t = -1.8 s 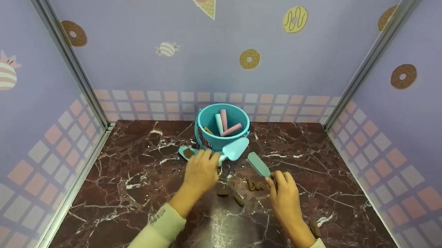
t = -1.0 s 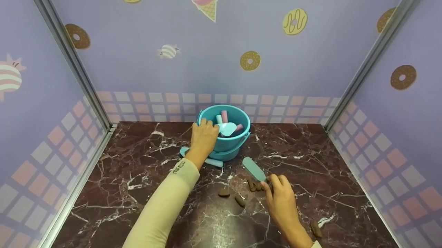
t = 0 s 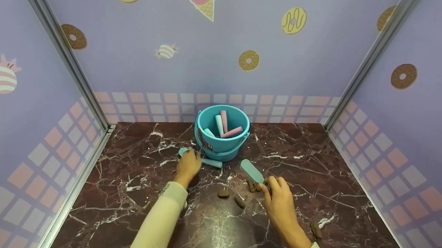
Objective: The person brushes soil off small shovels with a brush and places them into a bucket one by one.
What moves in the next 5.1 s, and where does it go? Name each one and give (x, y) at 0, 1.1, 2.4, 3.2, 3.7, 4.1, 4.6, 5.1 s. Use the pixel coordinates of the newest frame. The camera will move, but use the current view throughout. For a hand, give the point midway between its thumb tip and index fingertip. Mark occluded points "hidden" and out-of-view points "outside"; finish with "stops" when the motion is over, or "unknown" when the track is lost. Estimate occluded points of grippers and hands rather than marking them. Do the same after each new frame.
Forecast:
light blue toy trowel: (202, 161) (188, 165) (219, 185) (214, 192) (213, 193) (213, 191) (212, 189) (216, 193)
green cleaning brush: (254, 174) (253, 176) (234, 179) (246, 178) (236, 178) (238, 180) (227, 185) (235, 182)
brown soil clump: hidden (194, 159) hidden (233, 178) (227, 184) (227, 183) (229, 178) (225, 174)
left hand: (196, 149) (183, 169) (207, 182) (202, 186) (202, 188) (204, 186) (205, 185) (207, 188)
right hand: (259, 181) (258, 183) (241, 186) (251, 186) (244, 186) (245, 187) (237, 190) (243, 188)

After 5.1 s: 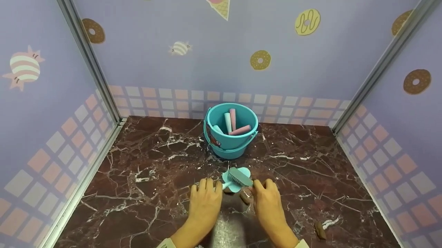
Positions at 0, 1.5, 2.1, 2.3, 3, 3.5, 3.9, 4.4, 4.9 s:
light blue toy trowel: (228, 183) (227, 181) (226, 182) (227, 182) (220, 183) (225, 188) (227, 190) stops
green cleaning brush: (242, 178) (233, 184) (238, 179) (239, 181) (257, 170) (234, 182) (251, 167) (248, 171) (243, 176)
left hand: (215, 182) (213, 183) (213, 182) (213, 181) (217, 186) (221, 189) (222, 195) stops
right hand: (249, 185) (241, 188) (245, 185) (246, 186) (263, 178) (243, 187) (256, 176) (254, 180) (250, 184)

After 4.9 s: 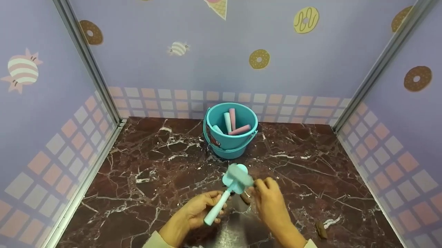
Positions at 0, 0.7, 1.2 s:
light blue toy trowel: (228, 192) (226, 193) (226, 183)
green cleaning brush: (242, 176) (248, 174) (261, 169)
left hand: (223, 195) (222, 196) (220, 184)
right hand: (250, 184) (254, 182) (264, 179)

